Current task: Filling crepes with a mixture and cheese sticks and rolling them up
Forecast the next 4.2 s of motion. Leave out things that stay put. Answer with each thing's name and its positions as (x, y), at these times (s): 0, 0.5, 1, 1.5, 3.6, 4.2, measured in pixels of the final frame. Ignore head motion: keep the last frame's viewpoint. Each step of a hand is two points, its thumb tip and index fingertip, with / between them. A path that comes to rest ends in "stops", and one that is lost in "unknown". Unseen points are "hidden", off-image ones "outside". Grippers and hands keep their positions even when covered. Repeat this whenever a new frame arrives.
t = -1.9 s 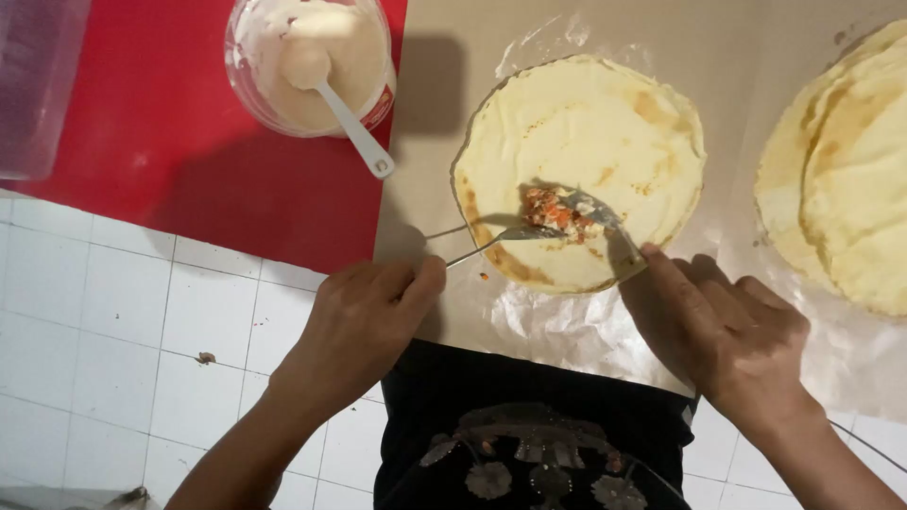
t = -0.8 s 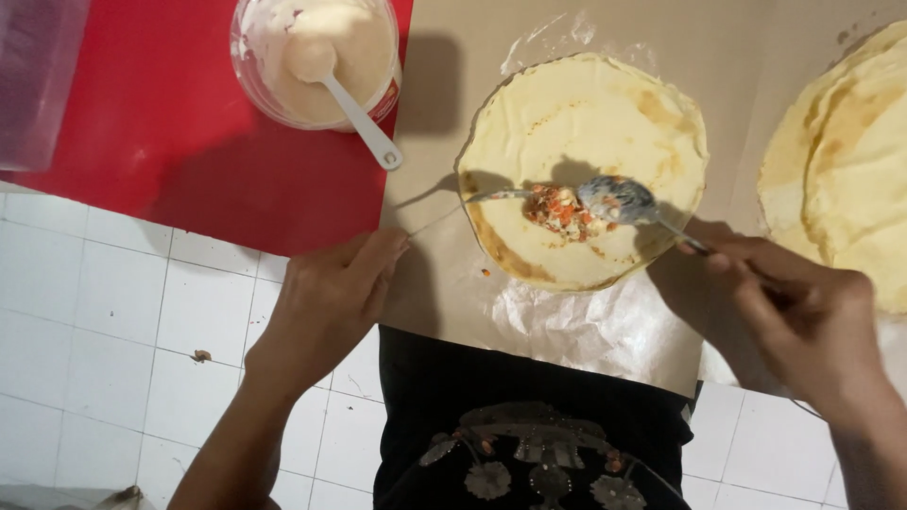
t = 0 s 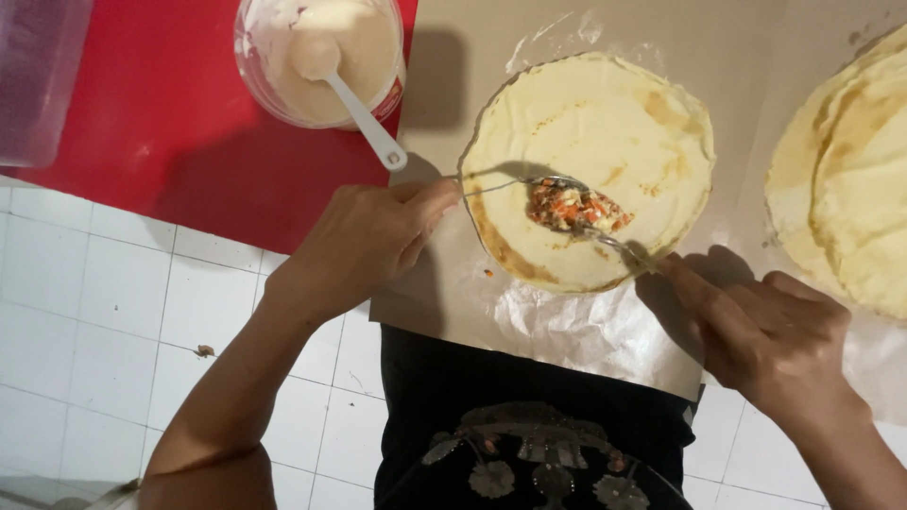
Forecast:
metal spoon: (519, 181) (499, 163) (492, 185) (478, 181) hidden hidden
metal spoon: (626, 251) (624, 241) (667, 231) (695, 204) hidden hidden
left hand: (419, 212)/(445, 204) (416, 210)/(430, 199) (413, 225)/(415, 222) (396, 222)/(406, 212) (263, 124)/(232, 143) (611, 306)/(593, 290)
right hand: (660, 290)/(670, 269) (699, 281)/(664, 269) (736, 280)/(709, 259) (761, 263)/(743, 239) (744, 47)/(778, 75) (708, 237)/(684, 224)

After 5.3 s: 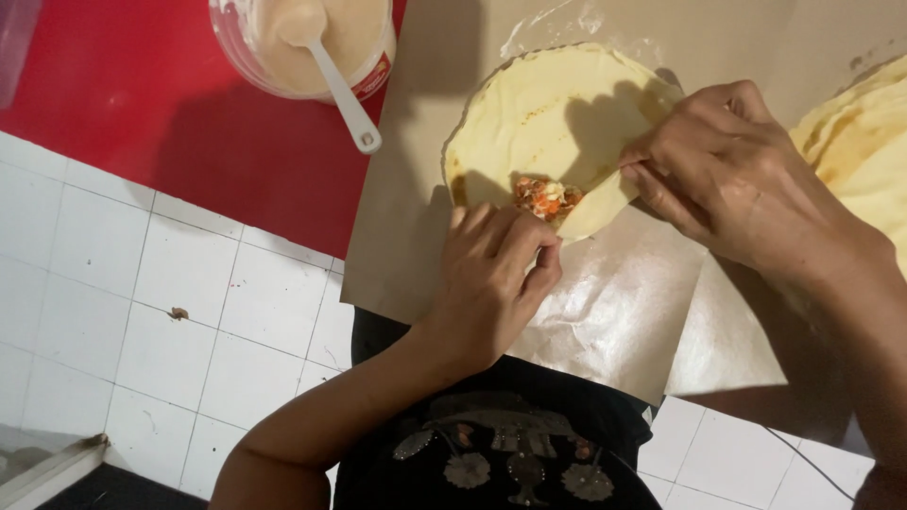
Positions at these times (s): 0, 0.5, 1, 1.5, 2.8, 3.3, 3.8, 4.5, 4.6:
yellow crepe with filling: (556, 150) (552, 149) (552, 150) (576, 161) (556, 150) (557, 149) (555, 150) (554, 186) (555, 184)
left hand: (553, 249)/(547, 252) (558, 277)/(552, 274) (556, 274)/(559, 248) (580, 287)/(584, 295) (548, 256)/(543, 257) (599, 253)/(607, 222) (578, 229)/(588, 229) (474, 220)/(433, 222) (476, 224)/(436, 225)
right hand: (629, 169)/(640, 168) (617, 163)/(623, 167) (616, 189)/(613, 167) (692, 236)/(688, 220) (637, 140)/(618, 133) (647, 103)/(659, 78) (636, 109)/(651, 91) (479, 172)/(440, 156) (463, 170)/(442, 156)

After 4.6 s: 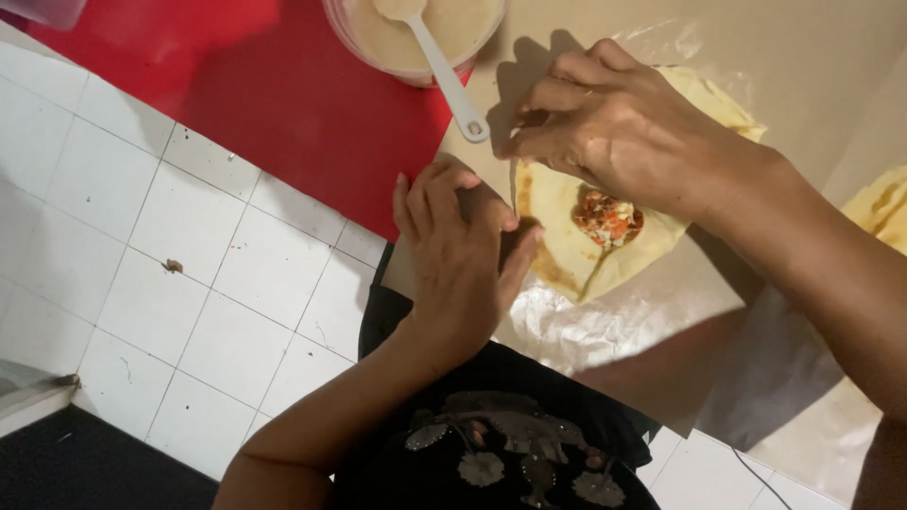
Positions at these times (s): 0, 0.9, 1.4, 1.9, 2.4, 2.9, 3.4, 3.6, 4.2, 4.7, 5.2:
yellow crepe with filling: (612, 203) (630, 179) (650, 176) (652, 177) (674, 182) (662, 188) (654, 190) (662, 181) (659, 189) (656, 192) (654, 198)
left hand: (537, 231)/(501, 226) (588, 250)/(574, 254) (593, 255)/(583, 269) (611, 283)/(619, 222) (648, 240)/(664, 169) (658, 205)/(675, 134) (616, 242)/(621, 171) (584, 280)/(578, 246) (547, 285)/(586, 256) (572, 240)/(603, 195) (618, 181)/(653, 125)
right hand: (538, 175)/(520, 158) (654, 209)/(621, 191) (690, 227)/(644, 207) (725, 140)/(714, 144) (723, 90)/(730, 66) (751, 161)/(742, 122) (720, 181)/(709, 189) (652, 256)/(644, 224) (616, 308)/(611, 262) (684, 250)/(676, 197) (713, 161)/(725, 72)

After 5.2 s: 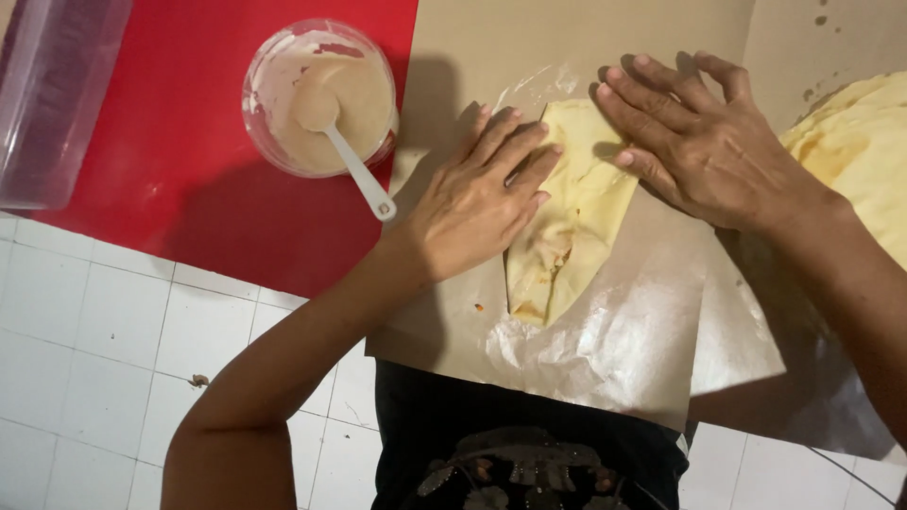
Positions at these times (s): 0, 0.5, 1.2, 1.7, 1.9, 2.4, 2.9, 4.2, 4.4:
left hand: (547, 200)/(560, 147) (550, 195)/(562, 137) (546, 196)/(562, 142) (436, 280)/(446, 257) (426, 279)/(441, 255) (435, 273)/(446, 248) (439, 266)/(450, 245) stops
right hand: (616, 163)/(598, 91) (628, 162)/(606, 90) (641, 163)/(619, 91) (328, 124)/(379, 115) (325, 118)/(408, 126) (565, 42)/(549, 21) (647, 125)/(591, 76) (663, 155)/(628, 100) (672, 148)/(614, 97)

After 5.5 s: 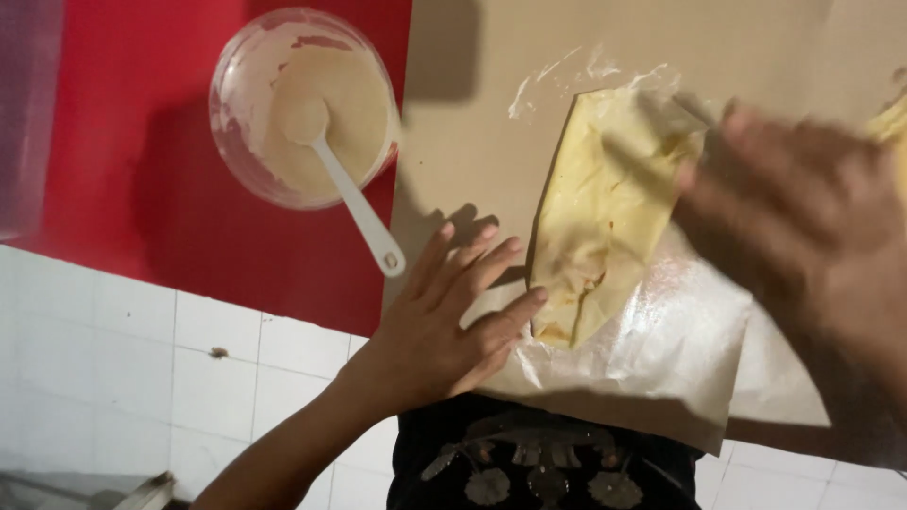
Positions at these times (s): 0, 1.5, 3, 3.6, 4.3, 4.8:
yellow crepe with filling: (607, 213) (608, 216) (623, 196) stops
left hand: (512, 330)/(533, 296) (552, 347)/(551, 347) (580, 286)/(568, 280) (575, 268)/(587, 243) (572, 259)/(589, 254) (577, 294)/(593, 240)
right hand: (688, 176)/(685, 169) (582, 351)/(581, 345) (640, 285)/(649, 266) (638, 280)/(621, 256) (579, 311)/(592, 285) (594, 314)/(606, 268)

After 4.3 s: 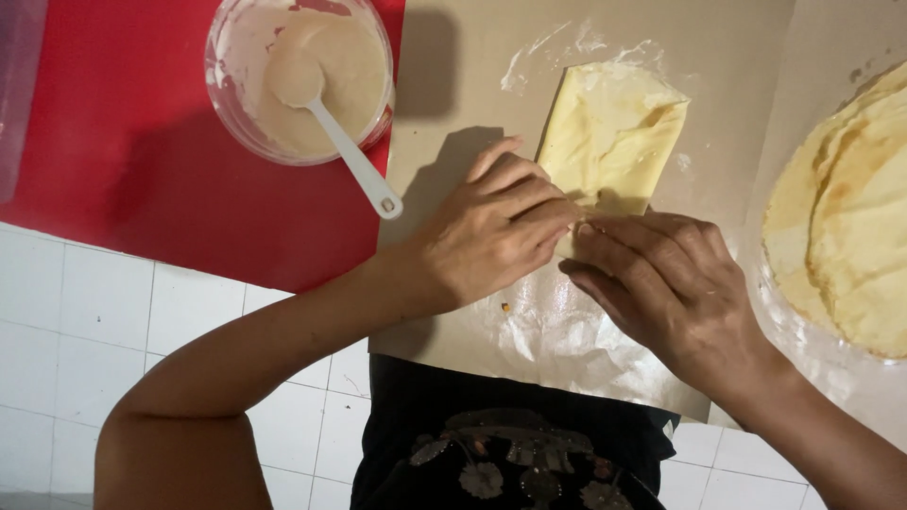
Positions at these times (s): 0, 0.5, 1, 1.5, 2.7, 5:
yellow crepe with filling: (609, 160) (610, 162) (610, 160) (615, 142) (615, 142) (593, 187)
left hand: (562, 222)/(579, 214) (567, 261)/(582, 203) (575, 247)/(566, 196) (587, 216)/(582, 183) (576, 201)/(590, 140) (567, 292)/(525, 274)
right hand: (570, 271)/(583, 238) (584, 273)/(596, 223) (588, 262)/(608, 212) (615, 239)/(616, 191) (635, 176)/(638, 156) (636, 269)/(667, 271)

